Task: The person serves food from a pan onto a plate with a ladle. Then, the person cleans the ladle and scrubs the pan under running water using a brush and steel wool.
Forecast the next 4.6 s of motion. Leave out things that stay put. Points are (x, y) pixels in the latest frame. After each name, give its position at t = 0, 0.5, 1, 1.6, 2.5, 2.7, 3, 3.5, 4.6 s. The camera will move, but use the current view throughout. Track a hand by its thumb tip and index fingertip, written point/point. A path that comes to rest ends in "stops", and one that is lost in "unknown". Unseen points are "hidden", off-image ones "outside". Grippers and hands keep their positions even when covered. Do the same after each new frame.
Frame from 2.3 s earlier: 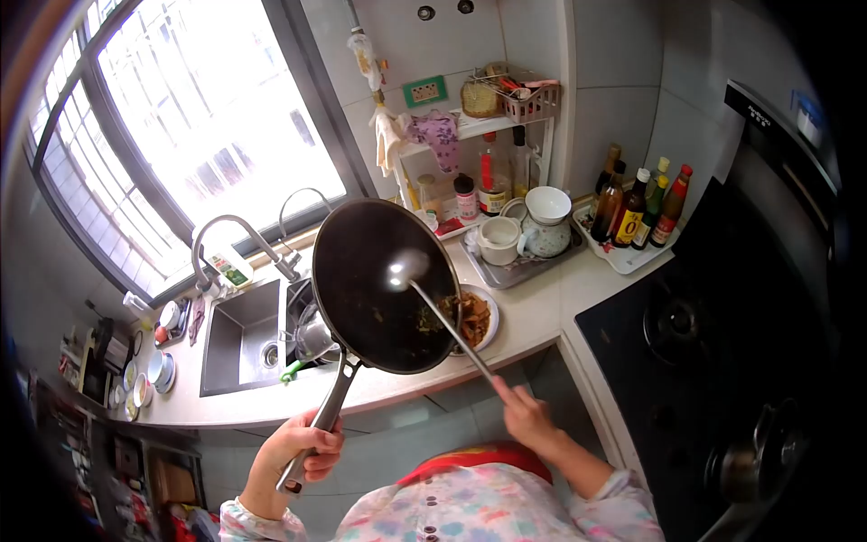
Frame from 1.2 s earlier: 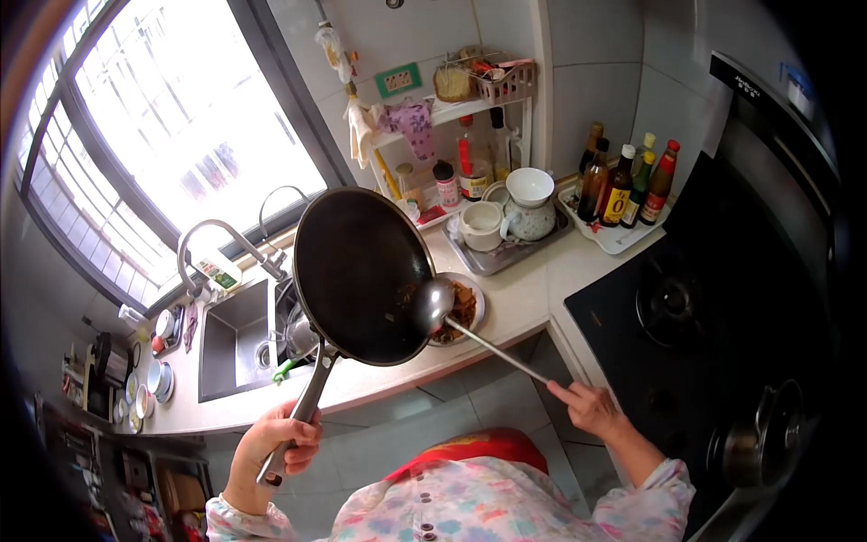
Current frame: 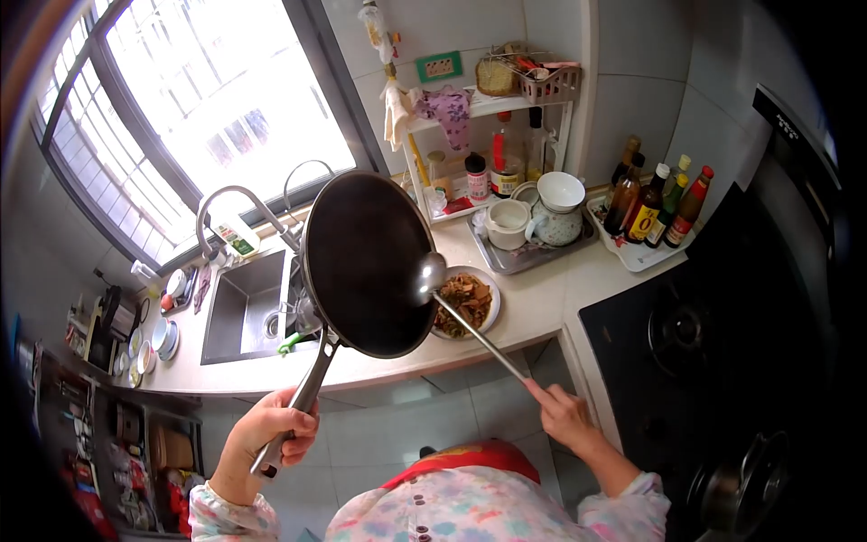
black frying pan with steel handle: (370, 264) (366, 269) (300, 296) (211, 324) (254, 320) stops
long steel ladle: (470, 328) (473, 330) (391, 298) (264, 336) (276, 322) stops
white plate for stir-fry: (463, 302) (463, 302) (463, 302) (463, 302) (463, 302) (463, 302) (463, 302) (464, 303) (171, 375)
left hand: (312, 422)/(312, 412) (282, 414)/(283, 406) (226, 435)/(236, 430) (189, 395)/(195, 388) (212, 366)/(211, 364) (200, 356)/(196, 350) (189, 335)/(188, 327) (198, 358)/(197, 350) (151, 414)/(151, 409)
right hand: (551, 405)/(531, 384) (529, 420)/(521, 403) (432, 429)/(426, 413) (240, 363)/(252, 349) (299, 217)/(309, 219) (297, 221)/(307, 218) (269, 297)/(272, 292) (474, 333)/(479, 333) (176, 373)/(178, 367)

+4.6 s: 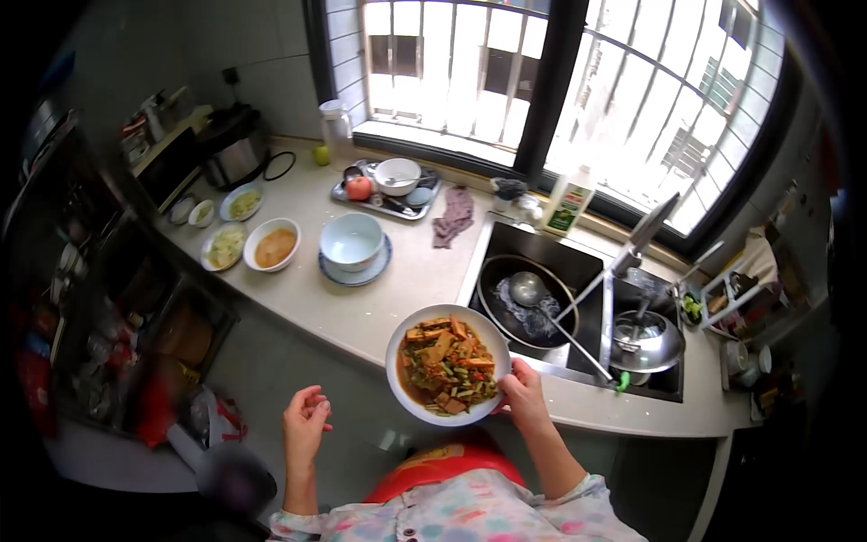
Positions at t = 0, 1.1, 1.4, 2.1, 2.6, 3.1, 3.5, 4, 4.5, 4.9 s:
white plate for stir-fry: (448, 364) (293, 299) (280, 278) (274, 246) stops
white bowl of orange soup: (274, 245) (275, 235) (281, 215) (290, 190) stops
domed steel and glass lid: (643, 340) (643, 340) (643, 340) (643, 340) (643, 340) (643, 340) (643, 340) (643, 340) (649, 338) (659, 316)
left hand: (325, 405)/(319, 388) (259, 260)/(259, 255) (270, 237)/(272, 232) (268, 204)/(271, 203) (381, 290)/(384, 275) (451, 279)/(454, 263) (452, 230)/(454, 219) (507, 269)/(507, 256) (656, 371)/(671, 342) (669, 324)/(676, 299)
right hand: (500, 380)/(493, 366) (321, 310)/(325, 303) (300, 297)/(306, 290) (279, 267)/(291, 264) (383, 376)/(389, 368) (529, 412)/(534, 405) (584, 364)/(591, 354) (619, 364)/(617, 366) (662, 388)/(659, 389) (643, 390)/(641, 391)

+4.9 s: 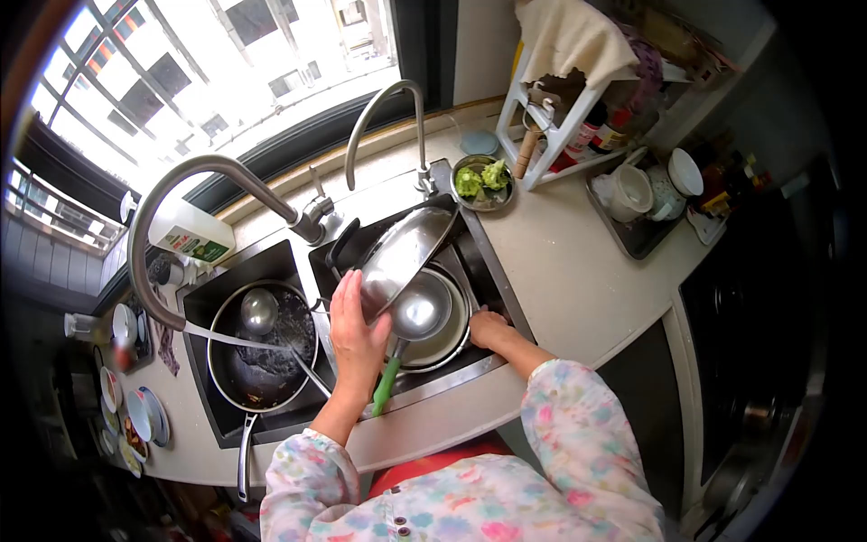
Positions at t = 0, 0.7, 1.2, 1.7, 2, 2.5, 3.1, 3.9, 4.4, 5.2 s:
long steel ladle: (298, 360) (298, 360) (298, 360) (294, 353) (324, 340) (317, 344) (279, 394) (270, 396) (242, 391) (237, 386)
domed steel and glass lid: (400, 263) (412, 299) (397, 313) stops
pink dish brush: hidden hidden (433, 397) (275, 360) (251, 348) (267, 331) (263, 356) (278, 333) (244, 357) (237, 361)
left hand: (382, 314)/(358, 275) (393, 379)/(378, 353) (433, 397)/(423, 367) (291, 423)/(270, 391) (321, 388)/(326, 379) (307, 388)/(315, 387) (241, 448)/(245, 448) (232, 452)/(239, 438) (240, 475)/(224, 454) (227, 465)/(212, 444)
right hand: (478, 331)/(481, 328) (485, 348)/(487, 331) (446, 406)/(442, 358) (290, 380)/(293, 378) (258, 347)/(258, 342) (273, 337)/(275, 331) (278, 359)/(278, 349) (295, 335)/(299, 329) (248, 357)/(251, 354) (244, 363)/(242, 360)

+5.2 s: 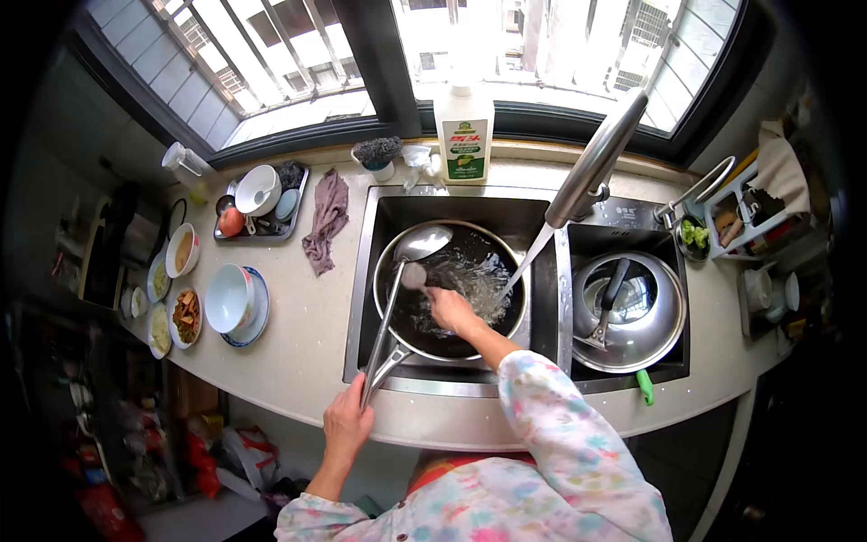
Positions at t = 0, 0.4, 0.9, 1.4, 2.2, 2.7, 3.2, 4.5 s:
long steel ladle: (386, 318) (387, 314) (379, 308) (382, 305) (439, 334) (441, 336) (428, 356) hidden
pink dish brush: (429, 293) (466, 334) (423, 330) (503, 309) (507, 317) (499, 315) (471, 305) hidden
left hand: (363, 407)/(360, 376) (358, 403)/(356, 373) (353, 396)/(351, 367) (356, 399)/(353, 366) (426, 386)/(430, 389) (433, 373)/(440, 380) (424, 389)/(426, 392) unknown
right hand: (437, 298)/(428, 293) (478, 347)/(469, 333) (433, 340)/(427, 329) (506, 324)/(509, 314) (598, 170)/(601, 169) (509, 333)/(513, 305) (484, 320)/(481, 302) unknown

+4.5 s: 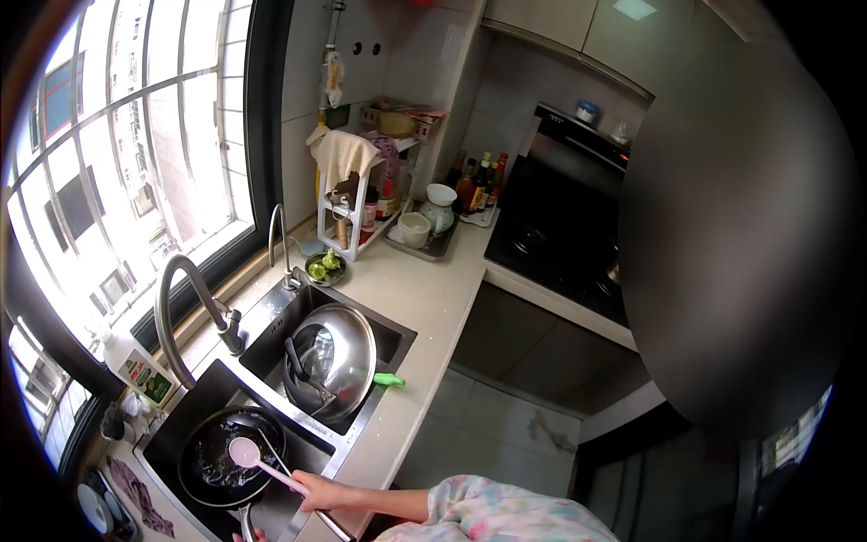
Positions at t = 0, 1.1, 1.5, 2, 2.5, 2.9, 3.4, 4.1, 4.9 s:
black frying pan with steel handle: hidden (229, 450) (238, 464) (234, 469) stops
long steel ladle: hidden (318, 450) (295, 457) (262, 495) (238, 497) (239, 502) (240, 508) (242, 507) (196, 507)
pink dish brush: hidden (288, 429) (272, 428) (260, 498) (263, 485) (262, 458) (276, 456) (267, 459) (280, 468)
steel faucet lever: (224, 308) (224, 308) (224, 308) (224, 308) (237, 305) (247, 303) hidden hidden hidden

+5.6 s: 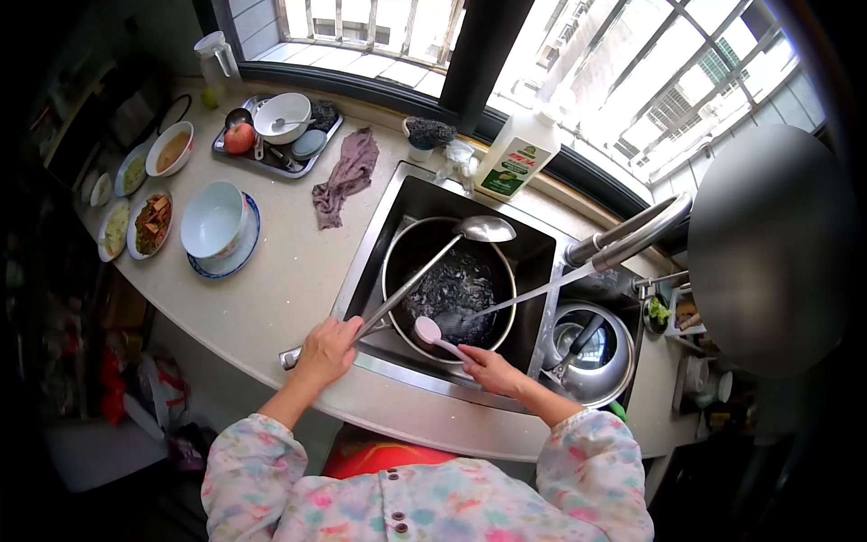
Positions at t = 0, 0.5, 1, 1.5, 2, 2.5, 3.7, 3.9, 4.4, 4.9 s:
long steel ladle: (417, 278) (415, 268) (417, 265) (421, 274) (417, 275) (410, 262) (432, 276) (432, 275) (429, 290) (442, 347)
pink dish brush: (450, 347) (451, 345) (504, 316) (504, 302) (512, 334) (519, 299) (463, 252) (487, 289) (449, 331) (479, 322)
left hand: (350, 348)/(358, 323) (348, 344)/(355, 318) (347, 345)/(356, 320) (350, 342)/(360, 321) (352, 342)/(361, 320) (351, 342)/(357, 316) (358, 348)/(368, 325) (358, 348)/(369, 325) (361, 351)/(372, 327) (412, 393)/(412, 364)
right hand: (459, 365)/(457, 343) (462, 359)/(457, 339) (513, 331)/(504, 309) (514, 318)/(506, 297) (525, 354)/(516, 326) (527, 320)/(520, 297) (454, 278)/(466, 265) (472, 296)/(489, 291) (464, 350)/(460, 328) (492, 337)/(491, 327)

